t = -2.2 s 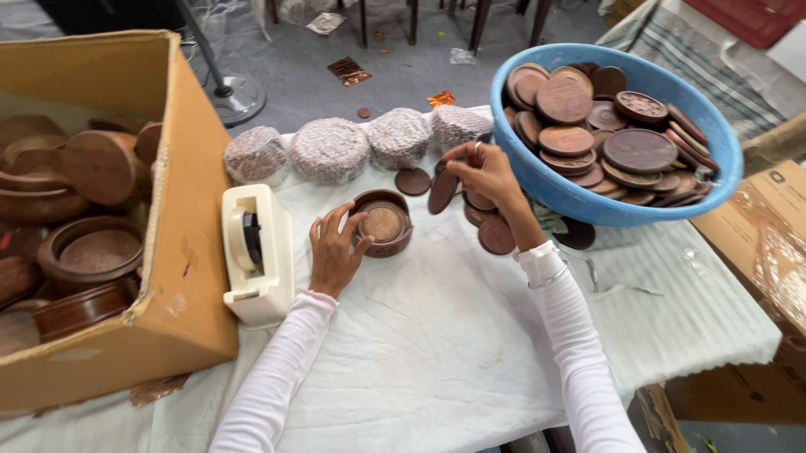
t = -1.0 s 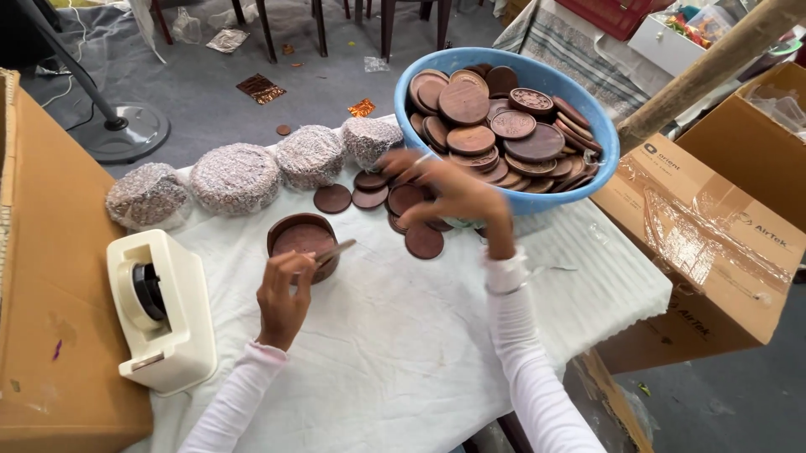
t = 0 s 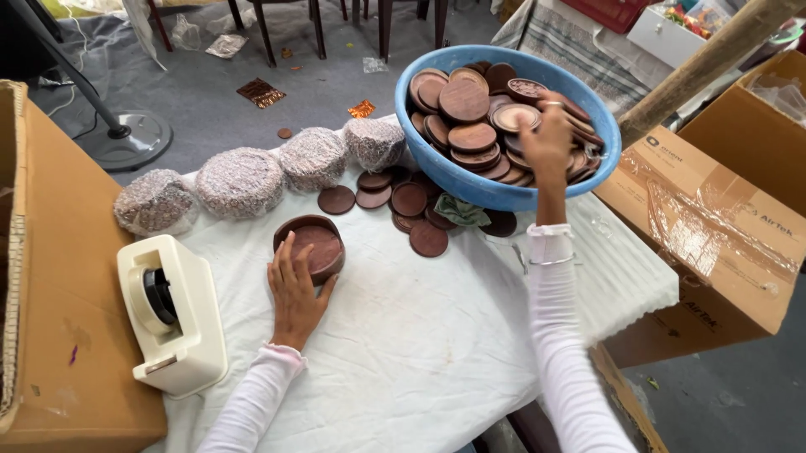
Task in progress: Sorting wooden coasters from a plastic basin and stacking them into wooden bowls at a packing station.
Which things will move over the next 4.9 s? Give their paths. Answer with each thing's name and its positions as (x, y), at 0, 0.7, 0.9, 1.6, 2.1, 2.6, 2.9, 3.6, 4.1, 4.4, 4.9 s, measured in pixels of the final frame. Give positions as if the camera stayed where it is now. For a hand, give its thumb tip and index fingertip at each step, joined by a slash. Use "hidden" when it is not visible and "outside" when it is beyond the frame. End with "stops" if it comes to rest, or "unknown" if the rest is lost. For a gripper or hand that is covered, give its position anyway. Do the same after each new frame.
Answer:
light rimmed wooden coaster: (515, 118) (540, 122) stops
small reddish wooden coaster: hidden hidden hidden hidden hidden hidden hidden hidden (460, 57) (421, 66) (334, 204)
large brown wooden coaster: hidden hidden hidden hidden hidden hidden hidden hidden hidden (419, 101) (320, 232)
left hand: (337, 277)/(307, 244) (336, 275)/(314, 246) (336, 273)/(313, 246) (337, 275)/(315, 248) (337, 275)/(315, 247) (338, 275)/(316, 248) (336, 275)/(314, 247) (336, 275)/(317, 245) (336, 275)/(316, 245) (338, 267)/(318, 247) (305, 243)/(301, 242)
right hand: (521, 112)/(550, 91) (426, 115)/(440, 99) (470, 92)/(486, 91) (427, 133)/(426, 110) (471, 121)/(472, 110) (471, 104)/(474, 95) (439, 100)/(432, 75) (459, 111)/(465, 83) (472, 64)/(483, 56) (441, 67)/(442, 79) (353, 201)/(342, 191)

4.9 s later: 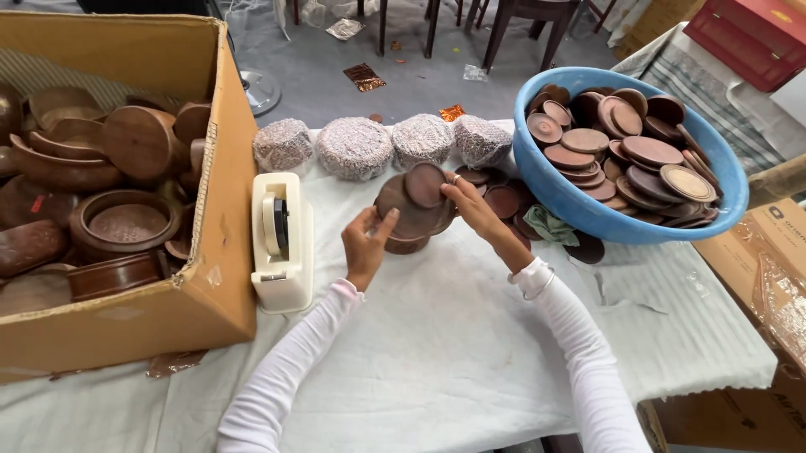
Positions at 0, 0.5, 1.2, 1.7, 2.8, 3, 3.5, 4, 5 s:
small reddish wooden coaster: (426, 185) (470, 163) (461, 168) (434, 192) hidden hidden hidden hidden hidden
large brown wooden coaster: (405, 208) (398, 219) (400, 216) (400, 216) (393, 206) (418, 228) (582, 120) stops
tan wooden coaster: (440, 216) (463, 186) (457, 191) (448, 219) (543, 142) (563, 126) stops
left hand: (395, 213)/(389, 211) (391, 235)/(402, 218) (389, 230)/(368, 219) (374, 218)/(369, 222) (360, 208)/(362, 204) (387, 223)/(384, 218) (401, 237)/(400, 227) (408, 241)/(406, 227) (412, 243)/(412, 229)
right hand: (445, 186)/(436, 175) (488, 166)/(479, 164) (483, 169)/(475, 171) (450, 194)/(448, 195) (591, 137)/(618, 137) (468, 206)/(468, 171) (594, 134)/(608, 120) (598, 205)/(584, 161) (583, 153)/(593, 132)

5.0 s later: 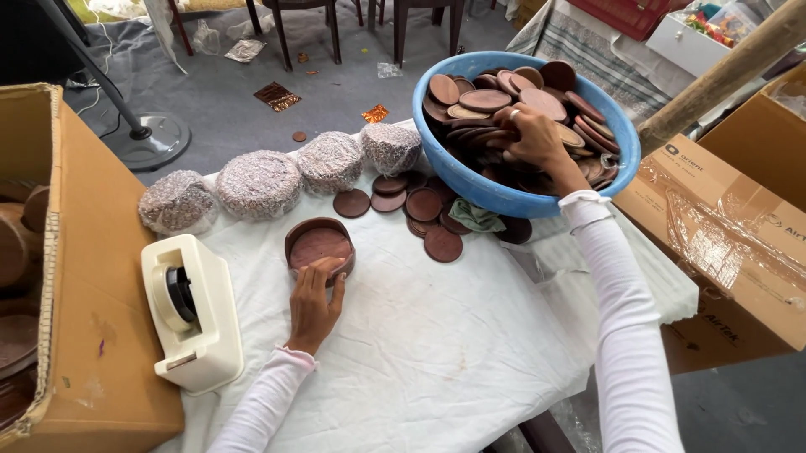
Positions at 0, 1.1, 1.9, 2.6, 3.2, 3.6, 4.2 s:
dark carved wooden coaster: hidden (338, 228) (302, 245) (348, 190) (321, 247) (314, 254) (315, 254)
dark rimmed wooden coaster: hidden (296, 228) (281, 246) (311, 249) (305, 257) hidden hidden
left hand: (343, 274)/(339, 261) (284, 243)/(285, 233) (282, 252)/(270, 238) (337, 280)/(324, 255) (303, 260)/(280, 243) (305, 260)/(288, 247) (305, 264)/(285, 247)
right hand: (490, 143)/(493, 121) (346, 210)/(344, 210) (318, 237)/(315, 218) (367, 178)/(364, 176) (338, 237)/(337, 221) (331, 249)/(343, 232) (441, 163)/(441, 147)

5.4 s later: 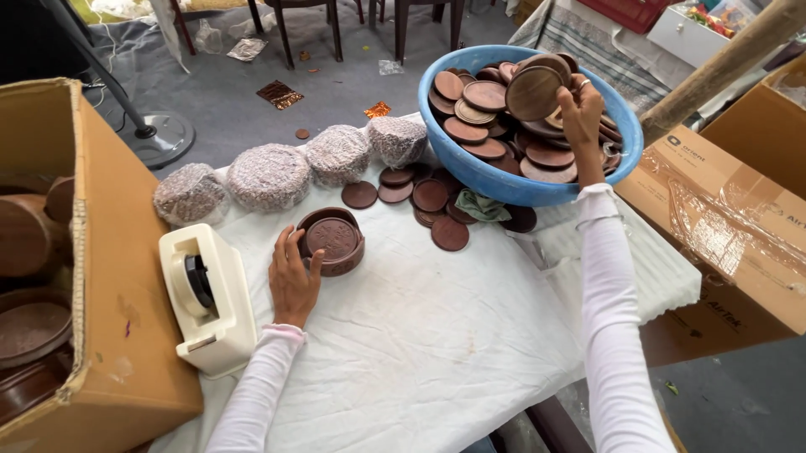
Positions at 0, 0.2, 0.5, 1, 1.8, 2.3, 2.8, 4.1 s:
olive-brown wooden coaster: (534, 93) (473, 119) (326, 237) (270, 244) (333, 294) (342, 297) stops
tan carved wooden coaster: (547, 68) (483, 91) (328, 206) (326, 238) (336, 234) (388, 204) (397, 235) (397, 235)
left hand: (321, 249)/(300, 232) (323, 250)/(299, 228) (327, 260)/(308, 236) (245, 247)/(263, 249) (332, 261)/(331, 256) (344, 278)/(342, 265) stops
right hand: (558, 87)/(560, 80) (501, 104)/(494, 105) (335, 214)/(339, 204) (363, 255)/(338, 245) (352, 219)/(364, 223) (401, 189)/(402, 184) (496, 134)/(501, 123) (573, 153)/(603, 150)

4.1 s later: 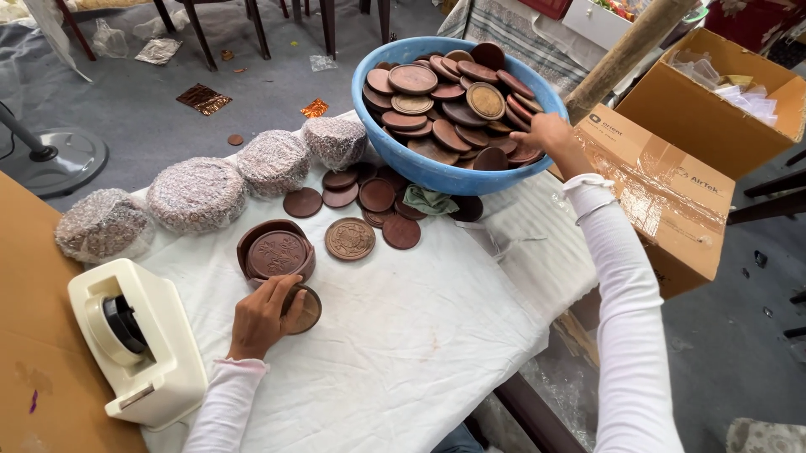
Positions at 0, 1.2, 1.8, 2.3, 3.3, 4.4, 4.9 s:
olive-brown wooden coaster: (300, 310) (301, 310) (301, 309) (302, 308) (290, 325) stops
plain brown wooden coaster: hidden hidden hidden hidden (393, 155) (226, 250) (239, 248)
dark brown wooden coaster: hidden hidden hidden hidden (355, 148) (242, 280) hidden
left hand: (302, 290)/(295, 276) (304, 290)/(296, 277) (304, 290)/(297, 277) (304, 289)/(297, 276) (318, 276)/(312, 258) (205, 267)/(207, 256) (219, 263)/(227, 252)
right hand: (510, 137)/(537, 132) (468, 104)/(461, 108) (483, 93)/(478, 92) (462, 132)/(432, 111) (402, 136)/(395, 119) (280, 250)/(300, 231) (277, 258)/(297, 216)

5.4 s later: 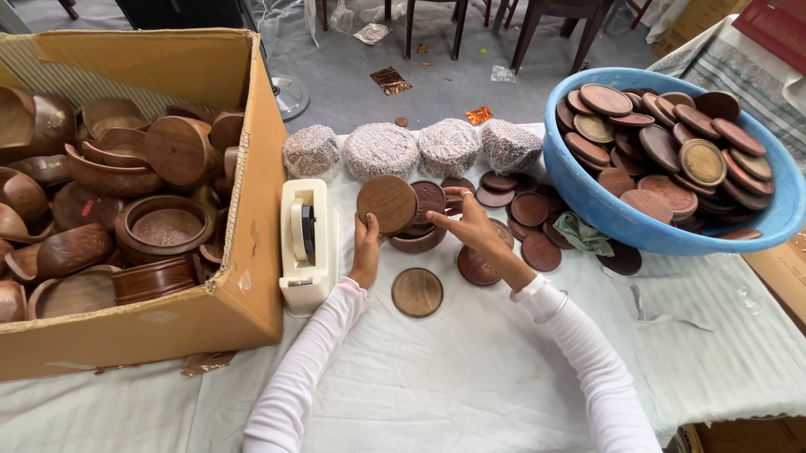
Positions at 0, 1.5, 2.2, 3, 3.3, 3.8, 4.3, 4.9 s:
round wooden coaster holder bowl: (418, 224) (418, 224) (418, 224) (418, 224) (418, 224) (418, 224) (397, 224) (389, 226)
dark carved wooden coaster: (426, 201) (491, 219) (488, 221) hidden hidden hidden hidden hidden
plain brown wooden coaster: (385, 204) (377, 212) (375, 207) (357, 202) (371, 209) (401, 213) (392, 220) (392, 220)
dark brown wooden coaster: hidden (391, 238) (396, 228) (401, 217) (406, 223) hidden hidden hidden
left hand: (367, 213)/(373, 206) (356, 211)/(365, 207) (353, 208)/(358, 197) (333, 212)/(333, 197) (344, 210)/(347, 197) (363, 216)/(360, 203) (384, 226)/(366, 207) (399, 243)/(365, 204)
right hand: (429, 215)/(445, 191) (411, 222)/(426, 213) (483, 194)/(497, 186) (420, 211)/(420, 207) (416, 194)/(414, 182) (426, 201)/(423, 198) (446, 208)/(452, 201) (487, 218)/(488, 195)

